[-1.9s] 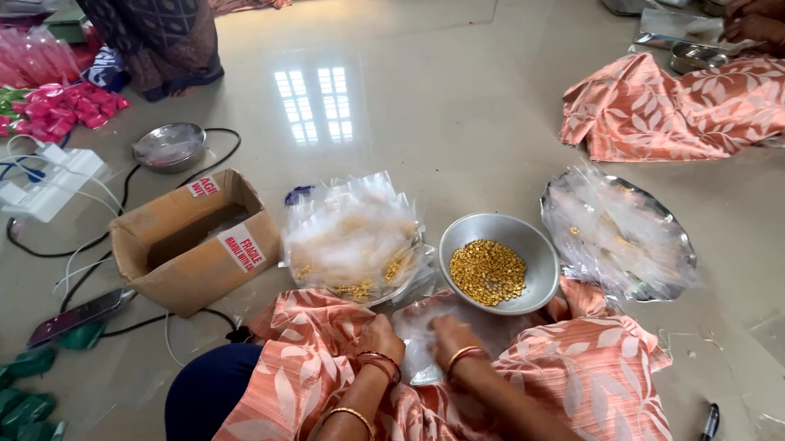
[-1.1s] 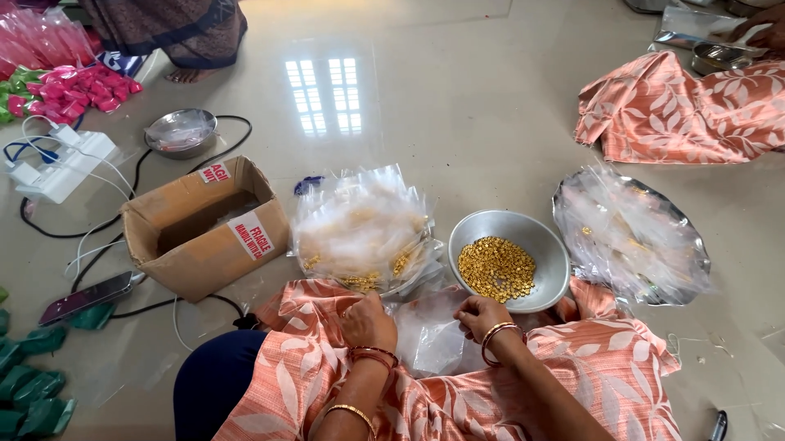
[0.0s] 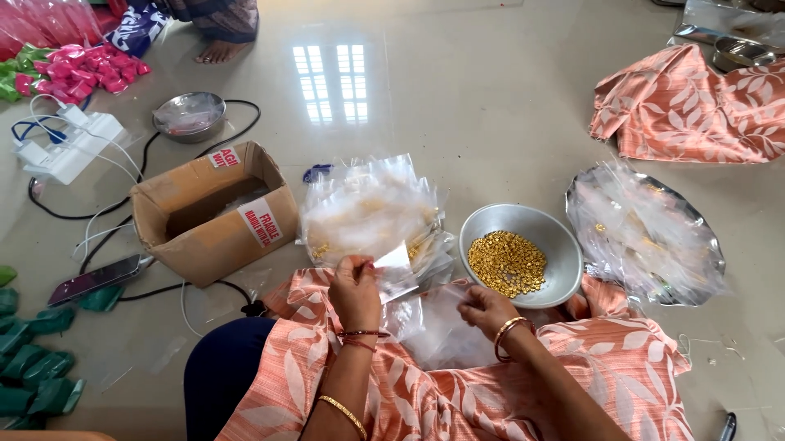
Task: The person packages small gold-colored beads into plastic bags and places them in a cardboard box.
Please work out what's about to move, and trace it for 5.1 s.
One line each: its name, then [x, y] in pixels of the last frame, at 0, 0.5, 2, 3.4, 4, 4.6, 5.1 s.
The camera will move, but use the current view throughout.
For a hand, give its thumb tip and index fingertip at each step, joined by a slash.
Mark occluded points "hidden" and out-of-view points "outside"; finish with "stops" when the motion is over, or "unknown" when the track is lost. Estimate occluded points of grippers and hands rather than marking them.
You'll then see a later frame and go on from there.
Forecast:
small bunch of clear plastic bags: [392, 279] [375, 302] hidden [357, 291] [404, 311] [427, 327] [430, 290]
clear plastic bag: hidden [424, 302] [235, 196] [236, 210] [236, 210] hidden hidden
left hand: [368, 265]/[368, 260] [343, 265]/[349, 261] [324, 278]/[333, 273] [330, 265]/[333, 255] [390, 274]/[396, 264] [430, 298]/[426, 298] [426, 298]/[424, 296]
right hand: [458, 307]/[462, 309] [439, 301]/[441, 303] [251, 201]/[239, 170] [382, 223]/[385, 222] [445, 328]/[444, 303] [458, 282]/[462, 288] [457, 282]/[458, 285]

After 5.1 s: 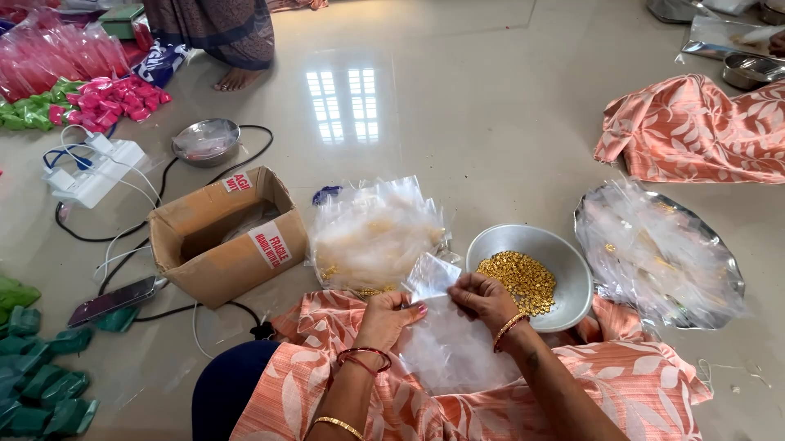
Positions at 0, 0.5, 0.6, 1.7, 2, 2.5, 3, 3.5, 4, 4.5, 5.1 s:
small bunch of clear plastic bags: [427, 300] [419, 309] [414, 310] [375, 318] [397, 347] [421, 313] [416, 304] [424, 317] [254, 214] [326, 274] [417, 350]
left hand: [423, 309]/[421, 307] [420, 304]/[418, 295] [406, 298]/[404, 290] [370, 268]/[375, 272] [395, 305]/[391, 303] [417, 317]/[419, 316] [407, 313]/[408, 309] [402, 292]/[416, 319] [283, 230]/[276, 243] [302, 220]/[310, 225] [411, 318]/[412, 322]
right hand: [452, 292]/[453, 295] [437, 304]/[439, 300] [439, 300]/[437, 297] [431, 324]/[431, 318] [450, 288]/[456, 295] [456, 296]/[456, 297] [477, 284]/[472, 283] [442, 305]/[450, 298] [459, 290]/[461, 285] [446, 354]/[473, 305] [456, 309]/[447, 311]

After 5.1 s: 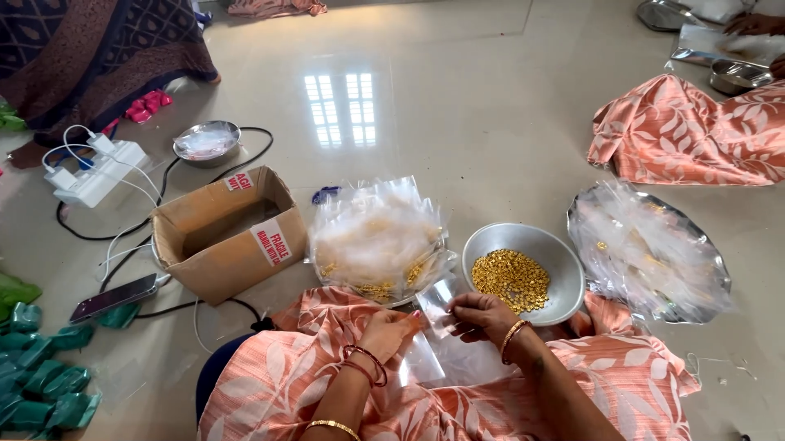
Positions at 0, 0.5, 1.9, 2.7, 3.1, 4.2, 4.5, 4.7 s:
small bunch of clear plastic bags: [420, 349] [413, 340] [416, 347] [406, 346] [418, 347] [419, 333] [421, 335] [419, 343]
left hand: [414, 317]/[415, 322] [410, 293]/[397, 313] [407, 308]/[410, 316] [392, 312]/[391, 311] [412, 304]/[416, 318] [407, 309]/[409, 314] [413, 301]/[419, 311] [410, 296]/[414, 314]
right hand: [459, 308]/[450, 310] [428, 339]/[428, 338] [455, 306]/[449, 309] [428, 324]/[428, 310] [423, 311]/[425, 310] [465, 294]/[450, 293] [444, 307]/[430, 303] [428, 333]/[416, 322]

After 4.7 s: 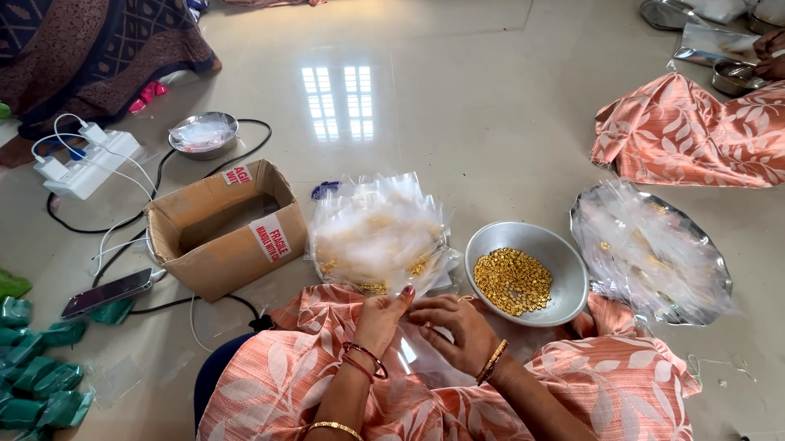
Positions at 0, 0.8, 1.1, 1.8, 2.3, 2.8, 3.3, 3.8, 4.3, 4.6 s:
small bunch of clear plastic bags: [415, 339] [409, 328] [411, 329] [233, 218] [386, 314] [427, 336] [251, 231] [437, 341] [223, 221] [325, 260]
left hand: [406, 292]/[410, 310] [394, 296]/[395, 300] [404, 283]/[409, 298] [205, 193]/[211, 197] [369, 262]/[378, 266] [419, 312]/[423, 319] [238, 196]/[240, 203] [446, 327]/[443, 332] [238, 229]/[232, 218] [313, 220]/[315, 229]
right hand: [424, 330]/[412, 318] [438, 324]/[446, 303] [415, 337]/[416, 303] [450, 331]/[452, 315] [432, 339]/[434, 326] [436, 314]/[435, 314] [453, 308]/[447, 307] [459, 299]/[455, 287] [460, 322]/[460, 313] [458, 370]/[462, 312]

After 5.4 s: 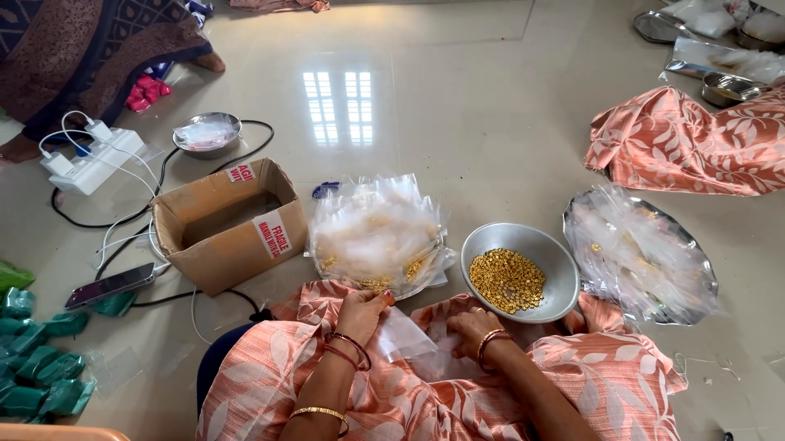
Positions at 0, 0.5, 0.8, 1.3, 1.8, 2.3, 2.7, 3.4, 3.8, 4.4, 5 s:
small bunch of clear plastic bags: [400, 334] [405, 344] [403, 346] [412, 347] [383, 335] [388, 334] [390, 331] [410, 351] [418, 332] [272, 231] hidden
left hand: [389, 294]/[392, 302] [398, 306]/[401, 317] [397, 309]/[399, 320] [421, 301]/[420, 310] [371, 288]/[374, 288] [375, 289]/[377, 290] [378, 289]/[381, 292] [411, 291]/[414, 315] [428, 312]/[415, 321] [259, 227]/[262, 231] [333, 242]/[349, 244]
right hand: [459, 357]/[455, 329] [449, 302]/[452, 298] [461, 310]/[455, 304] [449, 297]/[447, 304] [446, 350]/[454, 311] [463, 300]/[463, 299] [463, 294]/[461, 293] [456, 288]/[458, 291] [447, 297]/[451, 294] [469, 291]/[459, 294] [435, 346]/[439, 318]

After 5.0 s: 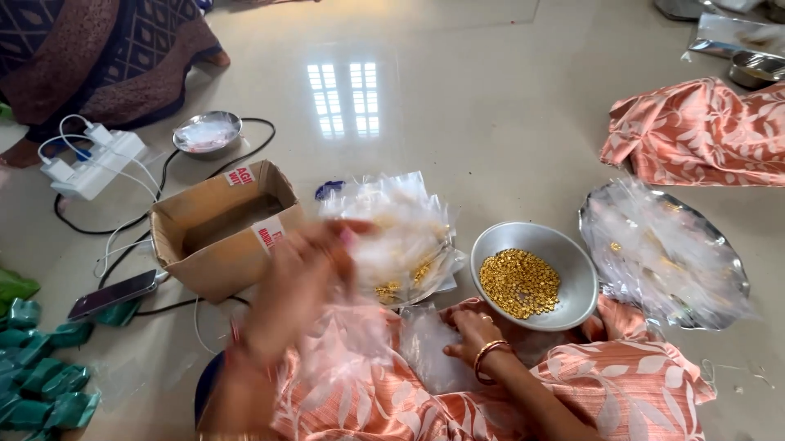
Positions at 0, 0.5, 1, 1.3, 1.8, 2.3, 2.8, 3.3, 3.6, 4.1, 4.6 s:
handful of clear plastic bags: hidden hidden hidden hidden hidden [460, 285] [457, 290] [504, 265] [491, 274] [456, 299] [453, 294]
right hand: [448, 350]/[452, 320] [459, 325]/[461, 313] [459, 338]/[465, 326] [462, 341]/[466, 330] [467, 333]/[469, 327] [495, 289]/[496, 287] [482, 291]/[480, 291] [524, 271]/[523, 269] [514, 276]/[509, 272] [483, 294]/[480, 294] [474, 298]/[476, 306]

